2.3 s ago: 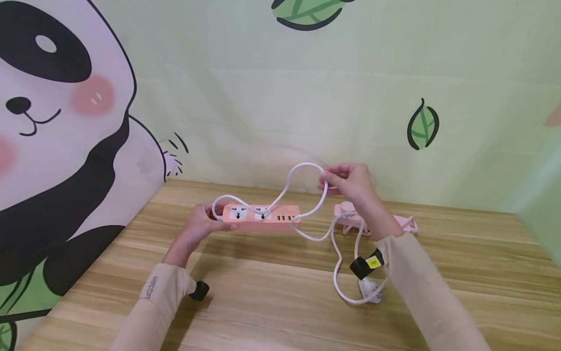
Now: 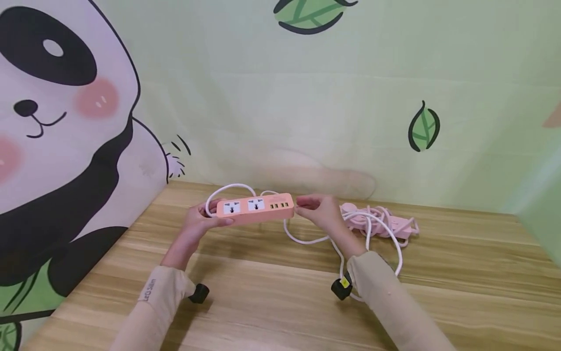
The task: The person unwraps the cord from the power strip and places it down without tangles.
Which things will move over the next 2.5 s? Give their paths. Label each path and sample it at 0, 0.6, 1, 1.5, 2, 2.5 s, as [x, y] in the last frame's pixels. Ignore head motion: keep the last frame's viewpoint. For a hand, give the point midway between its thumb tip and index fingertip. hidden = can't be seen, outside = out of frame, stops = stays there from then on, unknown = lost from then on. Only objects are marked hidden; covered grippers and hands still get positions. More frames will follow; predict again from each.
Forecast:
peach power strip with white cord: [255, 208] [253, 217] [251, 226] [249, 229] [248, 233] [249, 238]
left hand: [230, 207] [228, 216] [227, 224] [224, 227] stops
right hand: [292, 203] [281, 213] [279, 220] [275, 224] [276, 229] [278, 230]

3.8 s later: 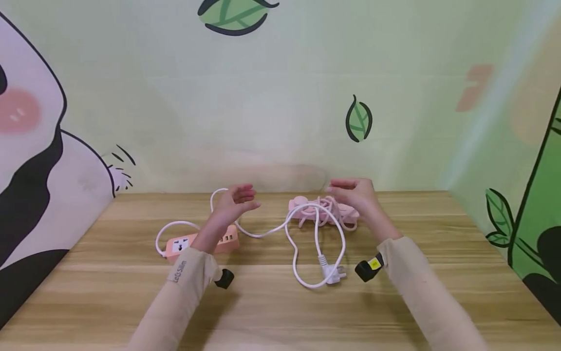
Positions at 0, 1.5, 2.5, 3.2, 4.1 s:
pink power strip with pink cord: [323, 212] [324, 213] [324, 210] [334, 197] [331, 200]
left hand: [255, 193] [289, 205] [288, 203] [296, 194] [295, 198]
right hand: [323, 185] [349, 209] [346, 207] [357, 195] [352, 193]

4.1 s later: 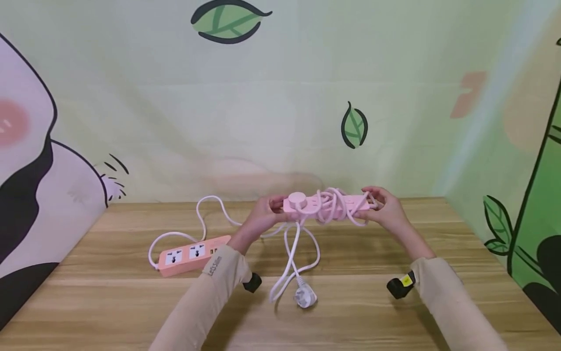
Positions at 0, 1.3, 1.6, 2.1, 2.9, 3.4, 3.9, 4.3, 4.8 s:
pink power strip with pink cord: [327, 207] [349, 210] [348, 212] [349, 211] [343, 217] [343, 219] [340, 223] [334, 226] [327, 229]
left hand: [291, 205] [284, 223] [285, 226] [262, 217] [209, 209] [205, 200] [261, 197] [295, 203] [297, 215]
right hand: [349, 200] [367, 213] [366, 213] [366, 213] [360, 218] [360, 220] [357, 224] [352, 226] [344, 229]

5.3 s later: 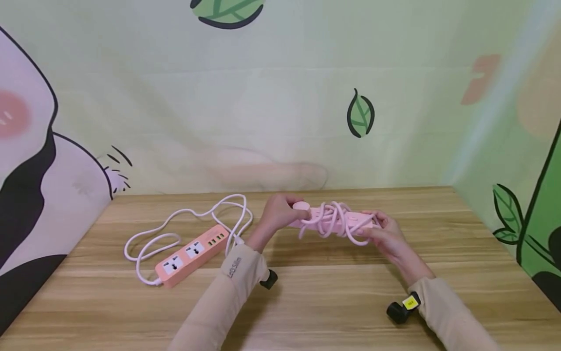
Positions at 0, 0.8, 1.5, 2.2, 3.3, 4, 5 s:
pink power strip with pink cord: [333, 220] [335, 224] [336, 226] [333, 229] [334, 235] [340, 224] [350, 206]
left hand: [302, 208] [302, 208] [303, 214] [298, 216] [295, 205] [285, 207] [286, 221]
right hand: [350, 220] [354, 222] [355, 223] [353, 227] [353, 230] [363, 219] [368, 207]

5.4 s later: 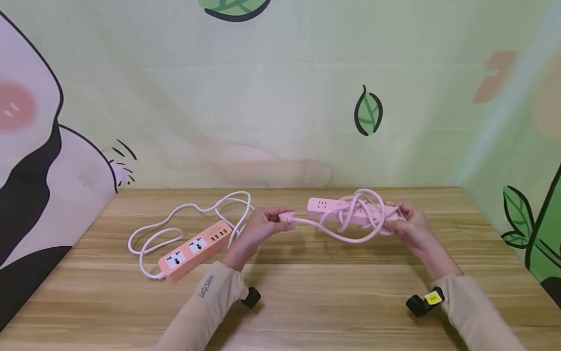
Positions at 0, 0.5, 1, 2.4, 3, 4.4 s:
pink power strip with pink cord: [354, 213] [352, 226] [353, 245] [358, 229] [353, 208] [337, 200]
left hand: [290, 215] [286, 203] [277, 190] [275, 225] [293, 217] [340, 227]
right hand: [373, 213] [370, 224] [372, 235] [379, 223] [374, 209] [357, 202]

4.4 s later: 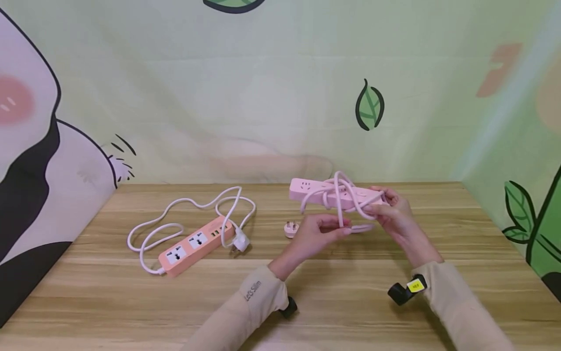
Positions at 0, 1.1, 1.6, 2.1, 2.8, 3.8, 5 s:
pink power strip with pink cord: [337, 196] [345, 209] [349, 212] [356, 203] [359, 188] [364, 196] [364, 220]
left hand: [341, 223] [312, 210] [299, 200] [290, 197] [284, 206] [281, 207] [260, 176]
right hand: [358, 198] [364, 207] [370, 209] [378, 202] [380, 189] [381, 197] [382, 215]

